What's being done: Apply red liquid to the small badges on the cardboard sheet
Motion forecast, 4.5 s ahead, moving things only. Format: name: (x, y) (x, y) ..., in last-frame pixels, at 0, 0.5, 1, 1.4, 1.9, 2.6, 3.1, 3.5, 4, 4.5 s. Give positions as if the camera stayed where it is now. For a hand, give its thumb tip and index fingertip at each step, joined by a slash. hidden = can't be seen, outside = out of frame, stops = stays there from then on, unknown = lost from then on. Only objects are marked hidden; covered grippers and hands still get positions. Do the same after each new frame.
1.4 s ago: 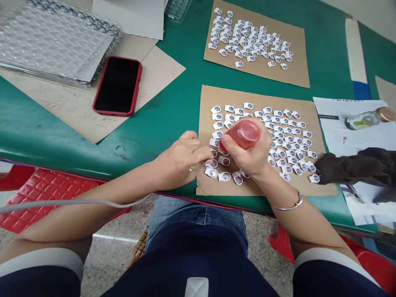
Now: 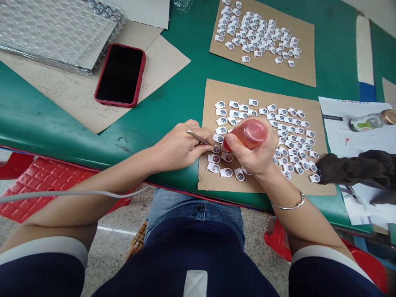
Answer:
red liquid squeeze bottle: (247, 134) (247, 135) (246, 136) (245, 136) (244, 136) (244, 138) (336, 105) (326, 107) (293, 114) (259, 123)
metal tweezers with yellow end: (200, 139) (201, 138) (201, 138) (202, 137) (200, 136) (199, 129) (203, 111) (215, 146) (217, 158) (225, 184)
left hand: (212, 146)/(212, 148) (212, 146)/(212, 148) (211, 146)/(213, 147) (211, 145)/(213, 147) (211, 145)/(213, 146) (211, 142)/(211, 143) (228, 131)/(226, 130) (228, 149)/(230, 149) (227, 153)/(226, 157) (230, 165)/(227, 167)
right hand: (224, 138)/(238, 129) (224, 138)/(236, 130) (223, 138)/(235, 131) (222, 139)/(234, 130) (223, 138)/(233, 133) (224, 141)/(237, 130) (366, 90)/(330, 96) (339, 90)/(314, 103) (285, 102)/(282, 111) (238, 123)/(249, 118)

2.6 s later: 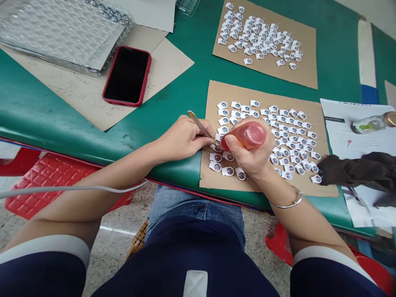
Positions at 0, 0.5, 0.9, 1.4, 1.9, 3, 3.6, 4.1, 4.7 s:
red liquid squeeze bottle: (246, 136) (336, 105) (326, 106) (294, 113) (261, 122) stops
metal tweezers with yellow end: (202, 127) (206, 110) (217, 144) (219, 156) (227, 181) (226, 179) (225, 179) (225, 174) (224, 173)
left hand: (214, 140)/(214, 141) (230, 129)/(228, 128) (230, 147)/(232, 148) (229, 151)/(228, 155) (232, 163)/(228, 165) (233, 162)/(227, 166) stops
right hand: (226, 138)/(239, 128) (364, 90)/(330, 97) (338, 89)/(315, 103) (285, 102)/(283, 110) (240, 121)/(251, 118) stops

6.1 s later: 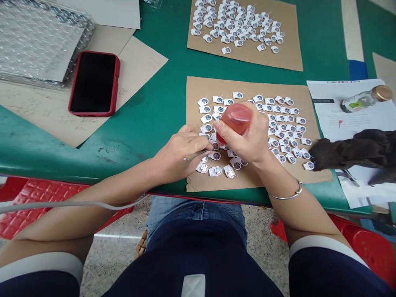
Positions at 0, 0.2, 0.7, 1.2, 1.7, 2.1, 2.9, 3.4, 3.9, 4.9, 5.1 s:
red liquid squeeze bottle: (235, 121) (235, 121) (234, 123) (235, 122) (249, 114) (308, 83) (241, 119) (257, 97) (248, 100) (225, 114) (226, 116)
metal tweezers with yellow end: (199, 154) (199, 153) (198, 148) (197, 141) (195, 139) (154, 100) (148, 98) (181, 132) (186, 134) (201, 177) (201, 177)
left hand: (212, 152)/(213, 155) (211, 151)/(212, 154) (210, 149)/(211, 151) (210, 147)/(210, 148) (209, 145)/(210, 145) (196, 112)/(191, 109) (185, 106)/(181, 105) (197, 138)/(199, 137) (198, 137)/(200, 137) (206, 158)/(200, 162) (206, 157)/(201, 160)
right hand: (214, 125)/(226, 115) (214, 124)/(226, 115) (213, 125)/(224, 115) (213, 124)/(225, 116) (233, 110)/(240, 111) (335, 58)/(296, 75) (225, 115)/(231, 119) (261, 80)/(252, 92) (248, 83)/(244, 97) (206, 116)/(217, 113) (207, 115)/(218, 112)

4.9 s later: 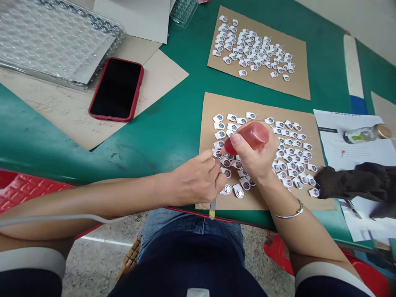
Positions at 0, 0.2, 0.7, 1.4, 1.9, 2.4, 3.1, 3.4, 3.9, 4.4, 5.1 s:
red liquid squeeze bottle: (248, 138) (249, 139) (248, 138) (250, 137) (253, 139) (254, 142) (255, 144) (254, 145) (254, 145) (252, 145) (250, 145)
metal tweezers with yellow end: (215, 195) (215, 195) (214, 194) (214, 193) (214, 189) (213, 188) (208, 174) (206, 168) (206, 165) (206, 157) (205, 149)
left hand: (222, 176)/(214, 178) (222, 176)/(215, 177) (222, 175)/(215, 177) (222, 173)/(214, 177) (222, 171)/(213, 177) (221, 170)/(212, 177) (211, 164)/(215, 168) (210, 162)/(215, 164) (213, 161)/(216, 163) (213, 156)/(217, 161) (215, 154)/(214, 157)
right hand: (230, 136)/(239, 134) (230, 136)/(239, 134) (230, 135)/(239, 133) (233, 133)/(243, 130) (234, 136)/(246, 132) (234, 139)/(247, 136) (235, 140)/(247, 137) (235, 141)/(246, 138) stops

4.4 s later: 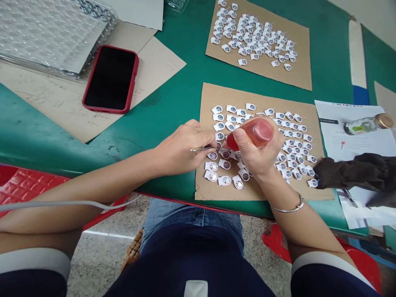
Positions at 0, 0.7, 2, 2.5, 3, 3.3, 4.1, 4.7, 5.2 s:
red liquid squeeze bottle: (251, 134) (249, 134) (309, 118) (305, 119) (280, 125) (267, 129) (263, 129) (265, 129) (268, 129)
metal tweezers with yellow end: (204, 148) (203, 140) (215, 145) (216, 145) (221, 167) (225, 183) (225, 184) (225, 183) (226, 181)
left hand: (211, 147)/(215, 151) (213, 145)/(213, 148) (229, 148)/(231, 149) (231, 148)/(230, 148) (231, 158)/(227, 161) (233, 164)/(226, 169) stops
right hand: (233, 131)/(244, 128) (231, 132)/(243, 127) (308, 104)/(295, 112) (304, 107)/(293, 118) unknown

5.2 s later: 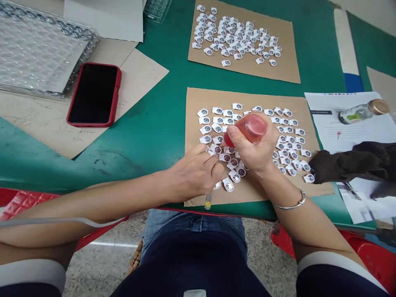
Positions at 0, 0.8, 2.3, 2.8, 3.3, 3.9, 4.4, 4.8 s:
red liquid squeeze bottle: (247, 130) (247, 134) (247, 135) (248, 135) (247, 135) (246, 136) (264, 127) (295, 111)
metal tweezers with yellow end: (212, 186) (206, 178) (203, 164) (202, 161) (201, 156) (197, 144) (196, 141) (166, 106)
left hand: (219, 167)/(213, 173) (214, 163)/(209, 169) (211, 160)/(215, 161) (215, 158)/(215, 160) (212, 155)/(213, 157) (212, 151)/(211, 153) (214, 151)/(212, 151) (201, 116)/(194, 115)
right hand: (227, 129)/(240, 124) (224, 134)/(238, 128) (225, 135)/(238, 130) (227, 133)/(239, 129) (226, 134)/(238, 130) (226, 135)/(238, 129) (255, 120)/(254, 122) (316, 96)/(293, 95)

